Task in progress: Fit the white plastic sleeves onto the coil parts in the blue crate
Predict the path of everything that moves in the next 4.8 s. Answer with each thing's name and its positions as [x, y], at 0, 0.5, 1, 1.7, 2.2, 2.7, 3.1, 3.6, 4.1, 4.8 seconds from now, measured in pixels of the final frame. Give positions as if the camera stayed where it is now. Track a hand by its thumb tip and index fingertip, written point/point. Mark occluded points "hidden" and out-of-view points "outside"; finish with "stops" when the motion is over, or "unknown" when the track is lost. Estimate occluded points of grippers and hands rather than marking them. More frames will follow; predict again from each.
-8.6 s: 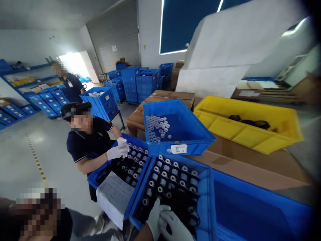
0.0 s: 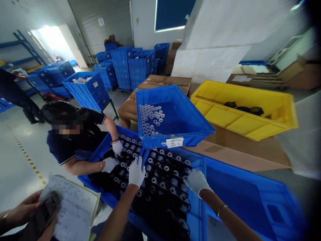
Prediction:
right hand: [185, 178]/[187, 178] [182, 178]/[185, 174] [185, 178]/[187, 177] [187, 177]/[185, 177] [180, 179]/[179, 175] [161, 122]/[158, 121] [154, 127]/[151, 121] [154, 129]/[150, 125] [154, 126]/[150, 125] [151, 123]/[152, 124]

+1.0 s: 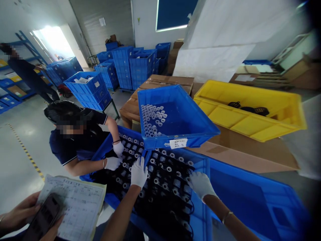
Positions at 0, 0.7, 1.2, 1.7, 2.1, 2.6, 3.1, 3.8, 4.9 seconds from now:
handful of white plastic sleeves: hidden hidden hidden [156, 123] [154, 122] [152, 122] [152, 122] [154, 123] [165, 208]
right hand: [189, 179]/[190, 178] [190, 178]/[188, 178] [183, 181]/[182, 177] [163, 123]/[161, 121] [156, 127]/[153, 121] [156, 129]/[152, 126] [156, 126]/[152, 126] [153, 123]/[155, 124] [171, 214]/[162, 201]

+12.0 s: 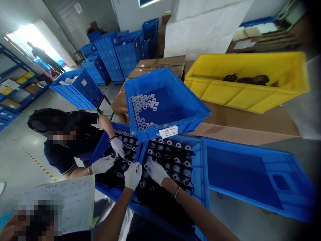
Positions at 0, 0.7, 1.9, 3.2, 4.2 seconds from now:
handful of white plastic sleeves: [137, 169] [137, 169] [169, 199] [141, 176] hidden
white plastic sleeve: hidden hidden [172, 191] [155, 169] [155, 170]
left hand: [139, 166]/[139, 164] [139, 165]/[139, 164] [169, 178]/[175, 197] [143, 172]/[143, 170] [138, 169]/[139, 170]
right hand: [148, 169]/[147, 164] [148, 168]/[148, 166] [171, 194]/[170, 192] [157, 172]/[154, 168] [159, 175]/[159, 171]

